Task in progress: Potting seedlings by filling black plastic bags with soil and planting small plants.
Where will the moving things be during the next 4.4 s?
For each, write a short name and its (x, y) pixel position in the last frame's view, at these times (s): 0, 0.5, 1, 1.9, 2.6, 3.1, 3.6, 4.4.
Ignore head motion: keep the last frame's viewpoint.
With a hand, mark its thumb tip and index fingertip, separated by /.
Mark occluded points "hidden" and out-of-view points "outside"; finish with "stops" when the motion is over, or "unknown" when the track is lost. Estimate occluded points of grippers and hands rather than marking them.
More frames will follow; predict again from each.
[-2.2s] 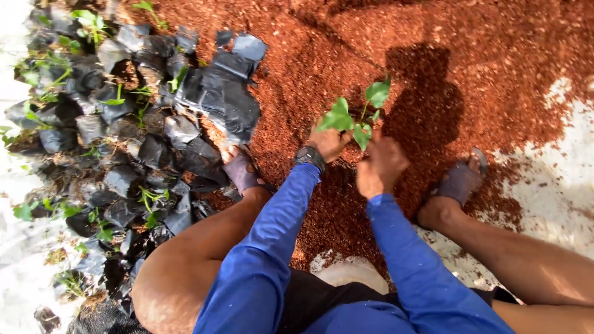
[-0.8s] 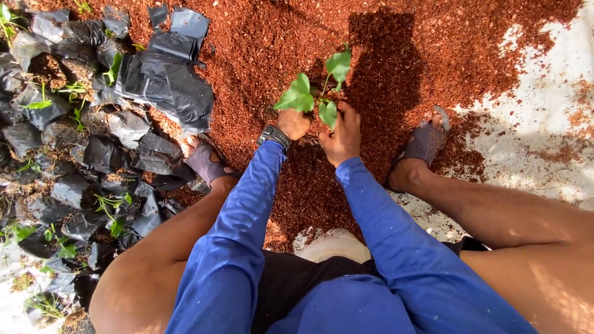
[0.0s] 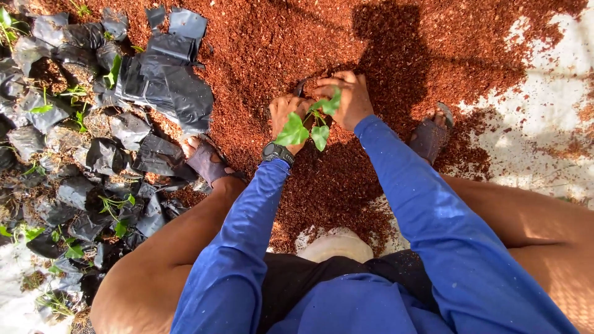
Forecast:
left hand: (315, 109)/(309, 102) (319, 111)/(313, 105) (318, 112)/(315, 103) (313, 116)/(288, 97) (314, 122)/(305, 114) (291, 116)/(284, 106) (299, 121)/(293, 127) (302, 124)/(294, 115)
right hand: (323, 102)/(322, 89) (336, 122)/(337, 106) (340, 114)/(342, 100) (325, 142)/(320, 132) (326, 135)/(328, 132) (306, 130)/(308, 131) (315, 139)/(314, 128) (320, 129)/(323, 129)

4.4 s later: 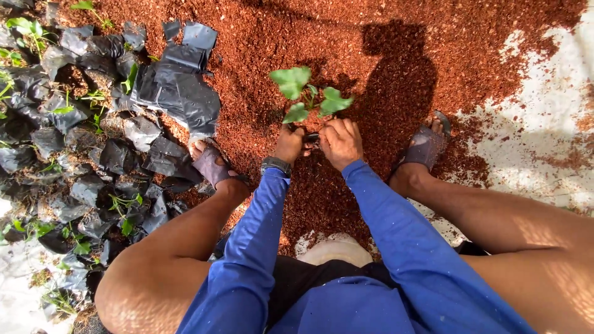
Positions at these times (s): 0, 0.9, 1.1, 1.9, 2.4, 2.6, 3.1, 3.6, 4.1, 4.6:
left hand: (304, 128)/(298, 120) (294, 129)/(285, 115) (300, 123)/(292, 116) (300, 128)/(295, 107) (311, 128)/(307, 116) (297, 117)/(294, 109) (305, 101)/(301, 98) (300, 113)/(287, 98) (303, 135)/(295, 123) (302, 135)/(294, 126)
right hand: (322, 133)/(325, 134) (318, 144)/(317, 136) (333, 130)/(332, 125) (332, 120)/(332, 106) (342, 115)/(343, 105) (328, 121)/(324, 110) (328, 120)/(327, 118) (333, 127)/(332, 115) (312, 147)/(307, 138) (319, 140)/(320, 137)

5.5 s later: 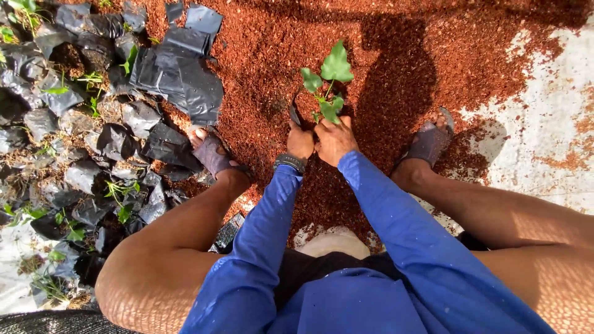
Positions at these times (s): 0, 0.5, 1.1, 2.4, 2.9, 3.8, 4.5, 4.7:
black plastic bag with soil and broad-leaved seedling: (316, 108) (315, 112) (322, 114) (317, 123) (316, 126) (322, 120) stops
left hand: (311, 134)/(292, 124) (298, 135)/(302, 132) (311, 94)/(310, 90) (307, 117)/(304, 121) (306, 133)/(299, 124) (307, 135)/(302, 96) (326, 120)/(308, 95) (323, 117)/(309, 101)
right hand: (320, 143)/(321, 136) (321, 135)/(323, 130) (334, 121)/(332, 107) (304, 126)/(321, 109) (315, 133)/(314, 117) (343, 147)/(363, 124) (356, 82)/(353, 81) (343, 82)/(339, 79)

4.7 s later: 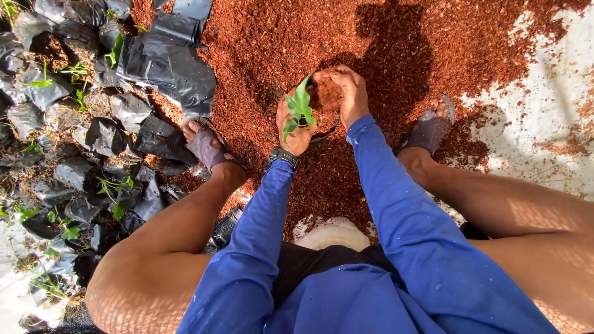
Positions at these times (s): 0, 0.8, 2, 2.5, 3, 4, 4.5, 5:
left hand: (317, 111)/(303, 94) (315, 118)/(300, 99) (314, 108)/(291, 89) (316, 110)/(299, 93) (330, 120)/(300, 93) (303, 121)/(284, 93) (308, 123)/(314, 96) (320, 129)/(315, 118)
right hand: (337, 75)/(332, 72) (338, 117)/(351, 83) (345, 95)/(343, 90) (321, 151)/(325, 116) (338, 147)/(354, 122) (373, 95)/(382, 85) (348, 56)/(348, 42) (302, 77)/(293, 81)

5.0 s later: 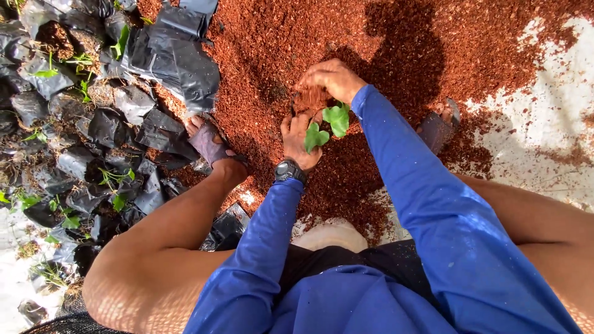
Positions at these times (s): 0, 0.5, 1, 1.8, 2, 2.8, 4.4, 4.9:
black plastic bag with soil and broad-leaved seedling: (313, 115) (325, 116) (326, 116) (322, 114) (321, 115) (323, 117) (320, 113) (319, 113)
left hand: (326, 133)/(321, 122) (333, 124)/(322, 107) (325, 114)/(316, 104) (312, 123)/(295, 105) (314, 138)/(307, 128) (313, 123)/(314, 98) (311, 105)/(305, 86) (306, 112)/(310, 88)
right hand: (310, 81)/(301, 84) (350, 122)/(339, 95) (343, 132)/(336, 119) (330, 148)/(323, 124) (342, 133)/(341, 110) (329, 129)/(329, 98) (322, 116)/(330, 100) (325, 116)/(334, 97)

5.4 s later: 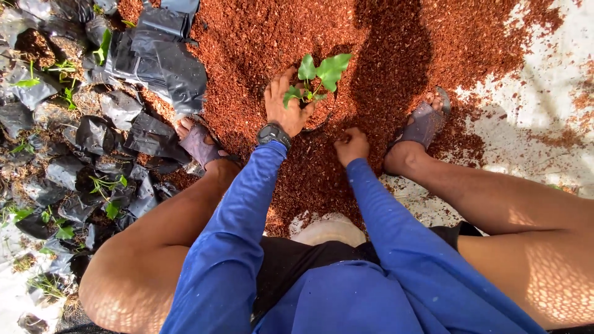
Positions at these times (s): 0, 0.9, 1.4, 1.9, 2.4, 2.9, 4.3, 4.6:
left hand: (312, 101)/(300, 89) (308, 99)/(301, 81) (292, 121)/(289, 128) (307, 143)/(307, 140) (302, 129)/(298, 135) (292, 121)/(268, 109) (299, 122)/(277, 114) (304, 128)/(284, 119)
right hand: (338, 143)/(346, 131) (293, 149)/(299, 123) (320, 133)/(316, 121) (312, 140)/(312, 128) (329, 132)/(326, 131) (307, 134)/(308, 132) (307, 134)/(313, 126) (326, 138)/(327, 128)

